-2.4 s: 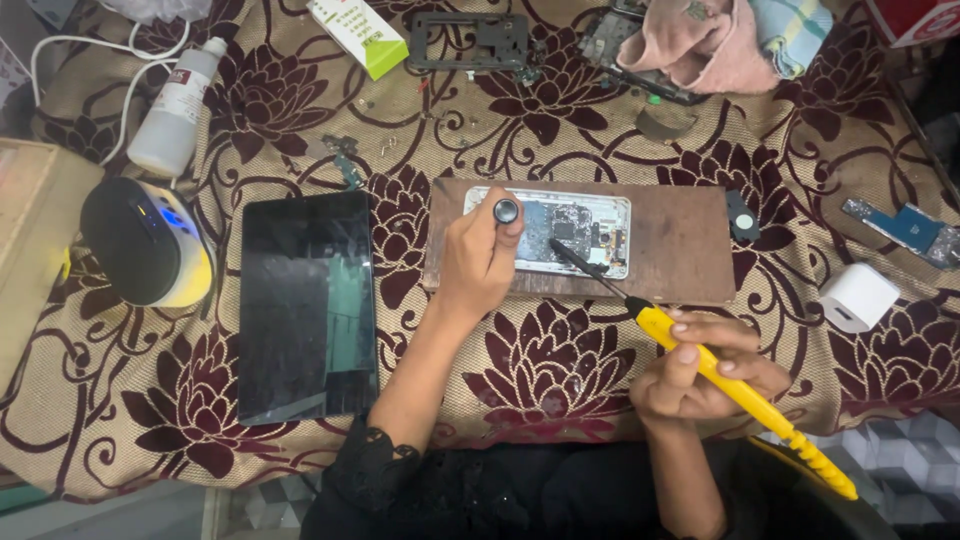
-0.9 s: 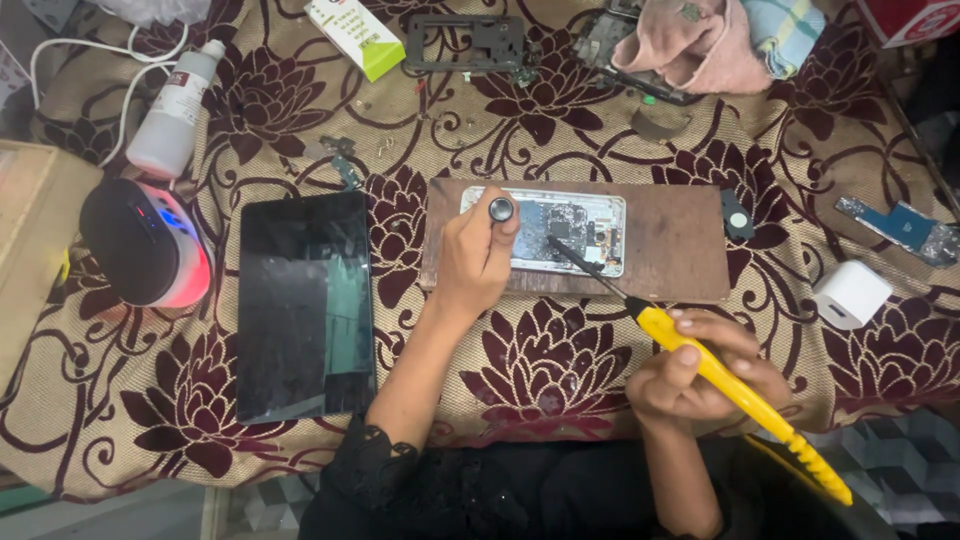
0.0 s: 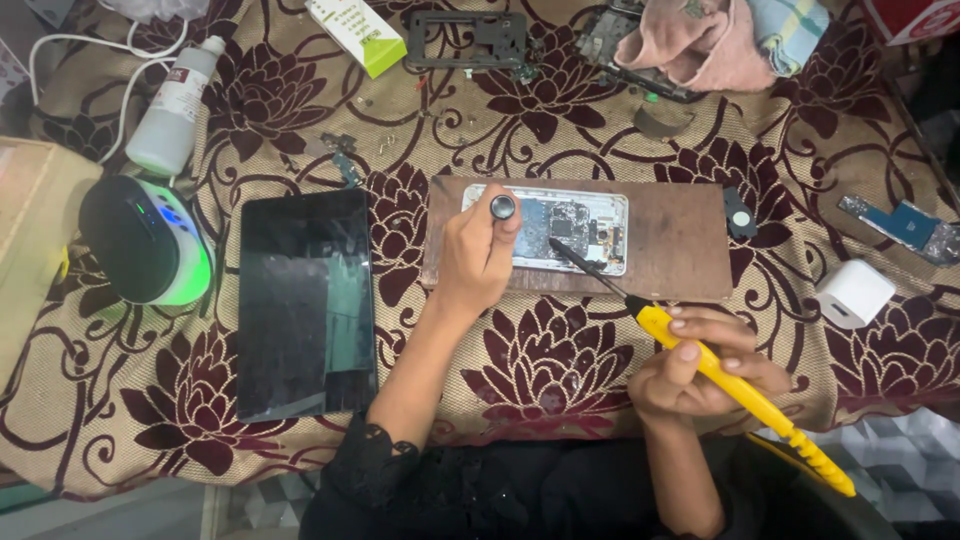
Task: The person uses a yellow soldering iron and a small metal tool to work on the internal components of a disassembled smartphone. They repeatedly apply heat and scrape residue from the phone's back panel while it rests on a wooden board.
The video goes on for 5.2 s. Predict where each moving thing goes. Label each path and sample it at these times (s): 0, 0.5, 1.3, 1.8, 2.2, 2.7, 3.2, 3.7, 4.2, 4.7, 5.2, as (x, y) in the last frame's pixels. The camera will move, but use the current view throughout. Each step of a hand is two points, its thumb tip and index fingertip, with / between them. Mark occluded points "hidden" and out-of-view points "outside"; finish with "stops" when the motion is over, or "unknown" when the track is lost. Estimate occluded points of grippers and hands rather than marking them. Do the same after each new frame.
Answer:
yellow soldering iron: (702, 359) (701, 362) (706, 353) (693, 337) (692, 337) (691, 341) (683, 347) (682, 347) (686, 349) (684, 352) (694, 338)
right hand: (695, 342)/(730, 355) (683, 343)/(727, 359) (697, 340)/(737, 354) (677, 327)/(718, 338) (676, 324)/(718, 338) (672, 327)/(711, 341) (667, 325)/(703, 345) (663, 327)/(701, 344) (667, 327)/(703, 344) (664, 331)/(703, 349) (674, 323)/(713, 338)

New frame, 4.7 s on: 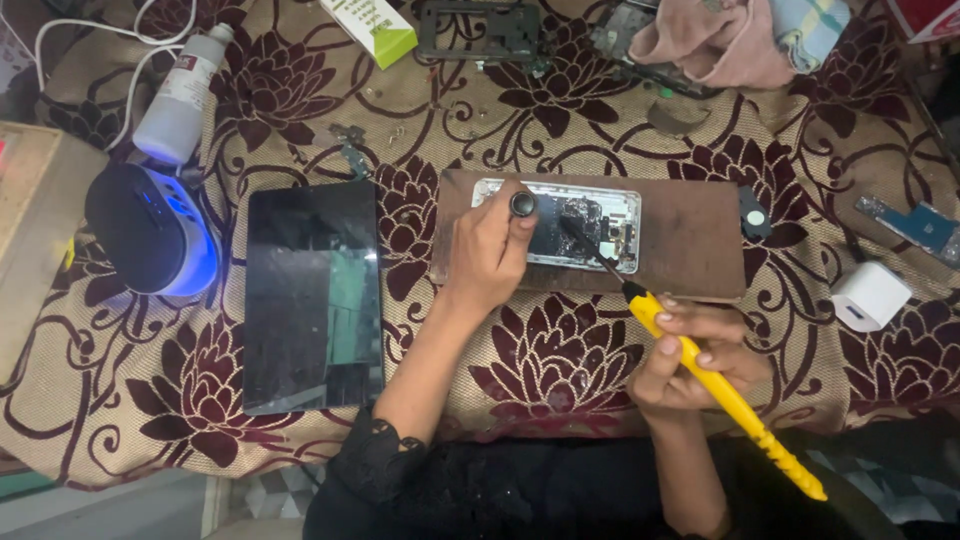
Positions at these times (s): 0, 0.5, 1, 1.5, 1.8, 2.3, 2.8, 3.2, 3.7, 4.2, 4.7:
yellow soldering iron: (690, 353) (700, 339) (697, 338) (698, 336) (693, 343) (689, 343) (698, 340) (699, 340) (701, 332) (694, 323) (690, 331)
right hand: (670, 331)/(710, 350) (680, 323)/(720, 339) (676, 324)/(716, 340) (678, 317)/(716, 338) (672, 321)/(715, 341) (665, 323)/(712, 341) (671, 310)/(709, 325) (673, 306)/(717, 324) (681, 326)/(722, 333) (672, 313)/(712, 324) (673, 312)/(708, 329)

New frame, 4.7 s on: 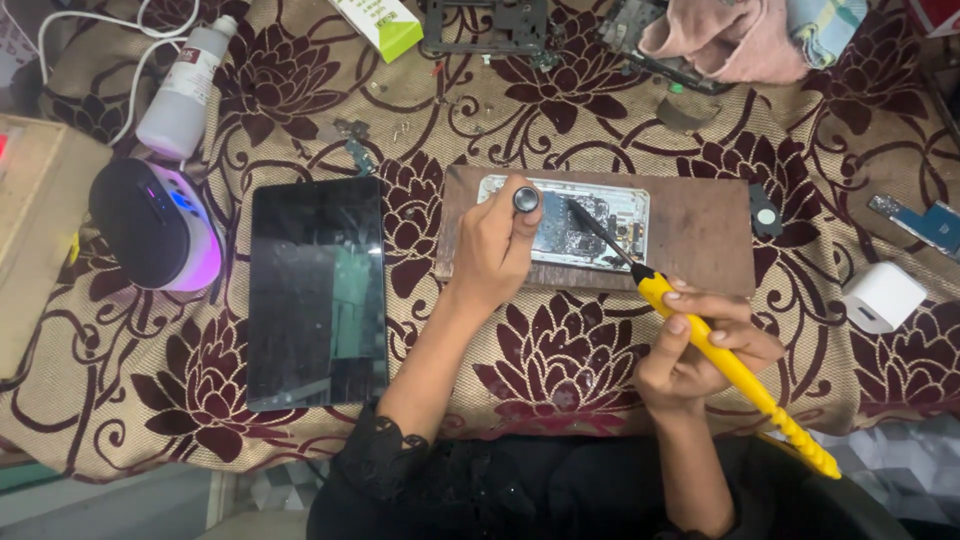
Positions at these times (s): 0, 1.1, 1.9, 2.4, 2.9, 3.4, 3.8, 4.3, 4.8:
right hand: (682, 312)/(717, 330) (684, 318)/(724, 336) (675, 308)/(718, 324) (674, 308)/(717, 326) (688, 319)/(730, 336) (679, 311)/(720, 327) (664, 315)/(704, 335) (654, 318)/(698, 339) (666, 318)/(706, 339)

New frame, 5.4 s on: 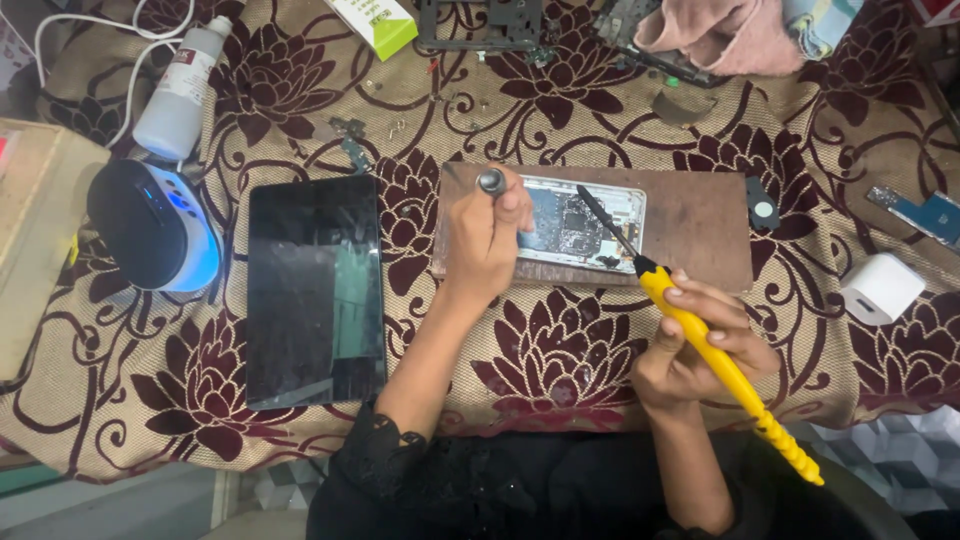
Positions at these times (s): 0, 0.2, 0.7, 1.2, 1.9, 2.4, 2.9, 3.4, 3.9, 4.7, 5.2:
right hand: (664, 314)/(714, 333) (667, 316)/(708, 335) (653, 313)/(700, 336) (659, 322)/(705, 338) (660, 320)/(707, 339) (664, 311)/(708, 334) (676, 321)/(722, 340) (671, 313)/(715, 335) (680, 307)/(722, 327) (689, 318)/(733, 338) (687, 316)/(724, 339)

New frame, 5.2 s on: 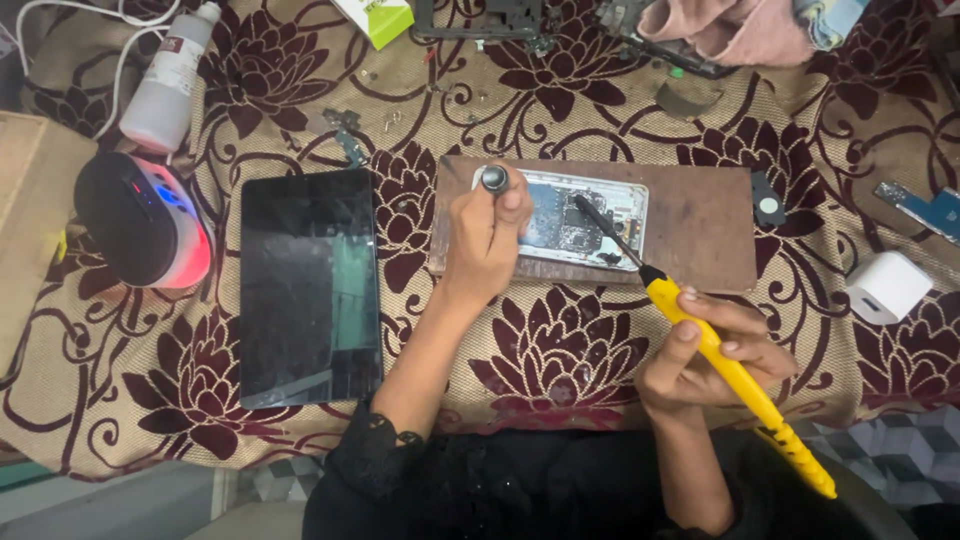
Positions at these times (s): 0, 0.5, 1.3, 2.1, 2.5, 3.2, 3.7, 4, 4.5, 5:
yellow soldering iron: (703, 337) (707, 337) (725, 339) (715, 337) (712, 335) (717, 334) (717, 334) (714, 332) (712, 328) (705, 332)
right hand: (693, 318)/(730, 342) (697, 317)/(732, 339) (720, 328)/(755, 343) (702, 326)/(743, 341) (699, 321)/(739, 338) (705, 311)/(742, 335) (705, 320)/(750, 343) (697, 313)/(740, 333) (696, 312)/(739, 335) (688, 305)/(728, 334)

